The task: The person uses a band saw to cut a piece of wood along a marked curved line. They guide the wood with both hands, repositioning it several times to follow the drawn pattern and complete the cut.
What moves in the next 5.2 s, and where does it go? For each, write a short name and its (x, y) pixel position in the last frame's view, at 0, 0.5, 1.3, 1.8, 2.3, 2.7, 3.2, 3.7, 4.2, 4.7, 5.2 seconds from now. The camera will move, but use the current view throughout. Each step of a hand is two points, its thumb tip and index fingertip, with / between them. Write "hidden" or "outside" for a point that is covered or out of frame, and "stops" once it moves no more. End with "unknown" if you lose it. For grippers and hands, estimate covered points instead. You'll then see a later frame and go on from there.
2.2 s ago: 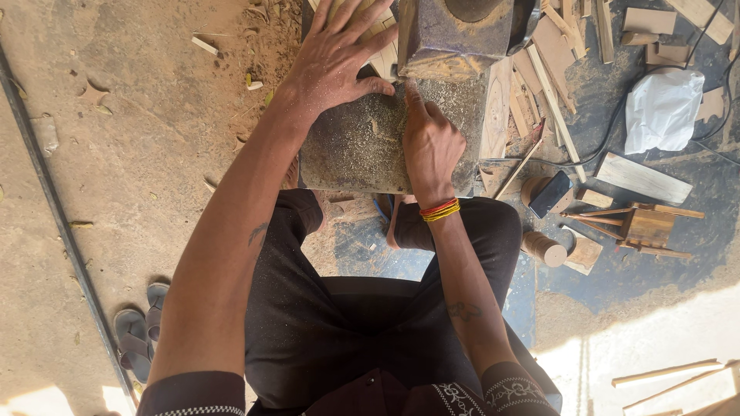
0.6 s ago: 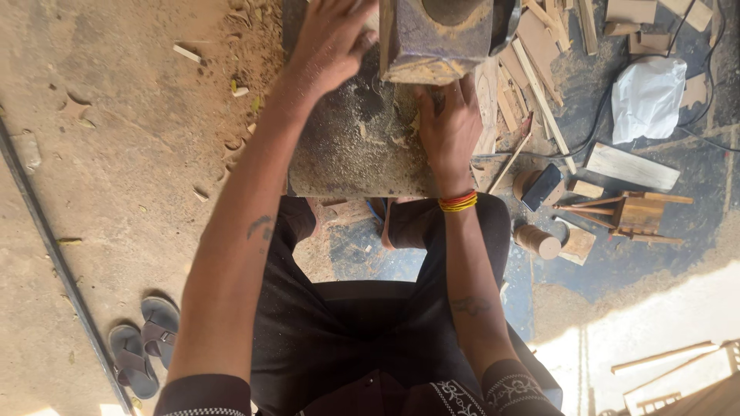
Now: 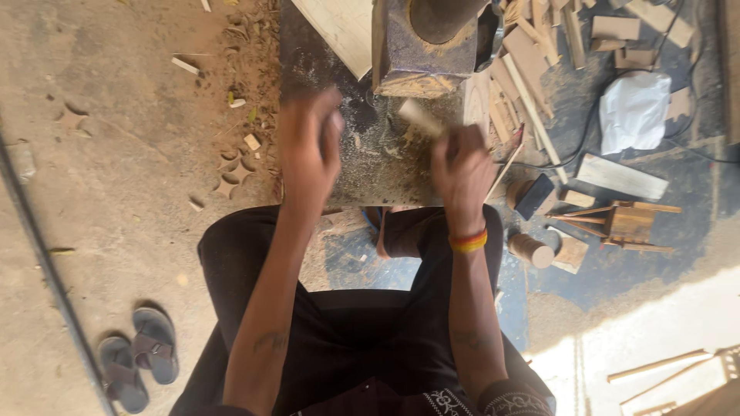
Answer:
small curved wood piece: (423, 118) (362, 118) (372, 110) (375, 103) stops
left hand: (339, 114)/(339, 92) (372, 153)/(361, 139) (370, 120)/(368, 104) (364, 110)/(367, 96) stops
right hand: (444, 128)/(445, 136) (384, 139)/(387, 125) (389, 118)/(395, 114) (390, 125)/(387, 110) (392, 125)/(386, 111) (392, 126)/(386, 112) (391, 127)/(388, 117) (390, 127)/(387, 118) (390, 126)/(386, 108) stops

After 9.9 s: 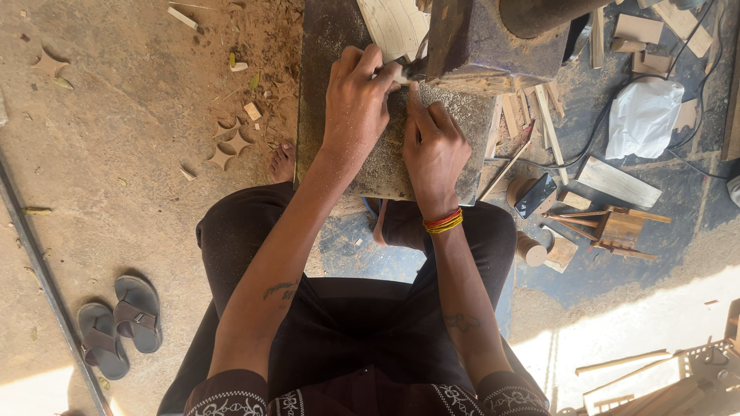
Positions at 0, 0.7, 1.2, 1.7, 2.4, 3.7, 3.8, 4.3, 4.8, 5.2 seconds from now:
pale wooden board with drawn pattern: (394, 23) (394, 23) (394, 23) (394, 23) (394, 23) outside outside outside outside outside
small curved wood piece: (406, 80) (408, 79) (408, 80) (409, 77) (410, 78) (452, 102) (437, 94) (449, 93) (473, 123) (491, 145)
left hand: (385, 86)/(391, 72) (389, 82)/(391, 74) (393, 81)/(391, 71) (390, 81)/(390, 72) (362, 139)/(365, 128) outside outside outside outside outside
right hand: (417, 111)/(412, 86) (417, 111)/(414, 84) (417, 111)/(414, 84) (418, 110)/(414, 82) (417, 103)/(411, 84) (465, 120)/(474, 109) (446, 108)/(458, 96) (449, 92)/(458, 88) (467, 100)/(473, 106) (455, 104)/(462, 93)

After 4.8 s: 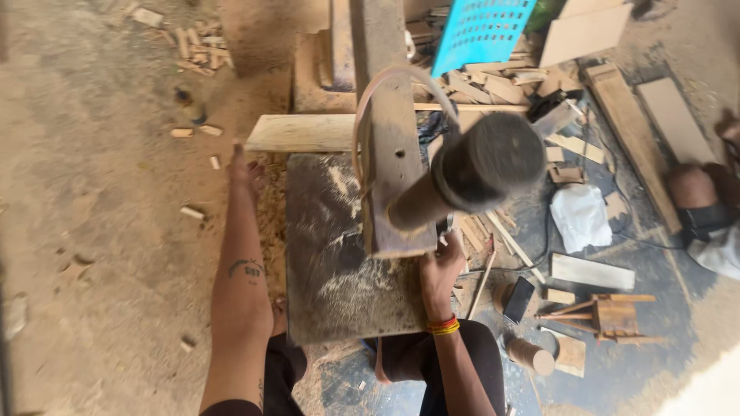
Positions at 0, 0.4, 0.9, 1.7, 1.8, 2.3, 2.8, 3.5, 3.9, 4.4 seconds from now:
pale wooden board with drawn pattern: (306, 133) (272, 112) (208, 236) (241, 274) (247, 278) (263, 304) (282, 310) stops
small curved wood piece: (434, 251) (454, 265) (481, 284) hidden hidden hidden hidden hidden hidden hidden
left hand: (236, 127)/(249, 142) (202, 122)/(209, 120) (108, 285)/(103, 271) (158, 319)/(148, 317) (164, 321)/(150, 319) (182, 337)/(166, 339) (229, 319)/(215, 327) (231, 311)/(216, 327) stops
right hand: (423, 235)/(430, 238) (416, 239)/(419, 230) (490, 287)/(486, 286) (512, 301)/(504, 301) (494, 292)/(491, 290) (301, 311)/(319, 261) (309, 312)/(333, 265) (308, 307)/(332, 259) stops

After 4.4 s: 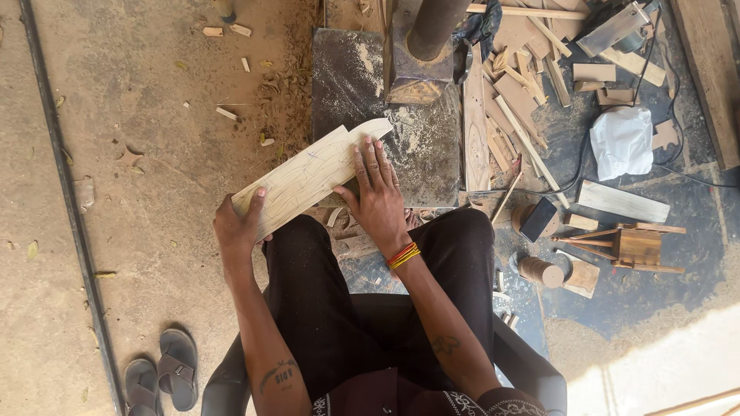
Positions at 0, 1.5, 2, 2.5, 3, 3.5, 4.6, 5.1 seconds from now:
left hand: (264, 189)/(250, 208) (265, 189)/(253, 207) (266, 189)/(250, 204) (266, 188)/(253, 205) (266, 188)/(253, 205) (265, 186)/(252, 203) (267, 182)/(255, 201) (267, 179)/(251, 193)
right hand: (332, 189)/(355, 146) (334, 188)/(355, 147) (335, 186)/(357, 146) (335, 185)/(356, 145) (334, 185)/(356, 145) (334, 182)/(355, 142) (335, 179)/(357, 138) (335, 175)/(357, 135)

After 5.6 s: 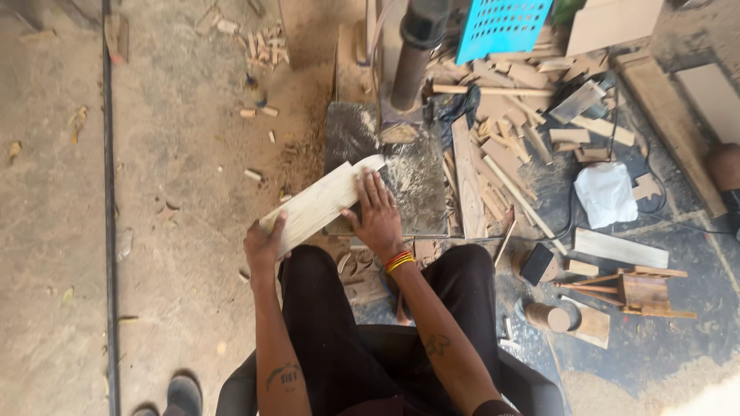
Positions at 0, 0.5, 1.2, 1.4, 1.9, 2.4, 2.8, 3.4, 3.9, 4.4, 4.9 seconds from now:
pale wooden board with drawn pattern: (319, 203) (321, 208) (322, 215) (316, 221) (326, 196) (348, 213) (358, 223) (372, 224) (372, 223) (371, 223) (359, 216)
left hand: (285, 213)/(273, 226) (290, 225)/(270, 231) (315, 207)/(295, 193) (363, 220)/(354, 198) (373, 211)/(361, 182) (390, 225)/(365, 183) (395, 223)/(368, 187) (407, 211)/(376, 180) (408, 208)/(376, 179) (408, 209)/(376, 178) (396, 215)/(374, 174)
right hand: (339, 208)/(356, 171) (341, 207)/(358, 173) (366, 228)/(373, 210) (407, 206)/(414, 200) (405, 211)/(407, 197) (419, 190)/(413, 174) (418, 180)/(414, 172) (433, 179)/(428, 176) (419, 180)/(418, 175) (414, 178)/(416, 173) (410, 182)/(413, 171)

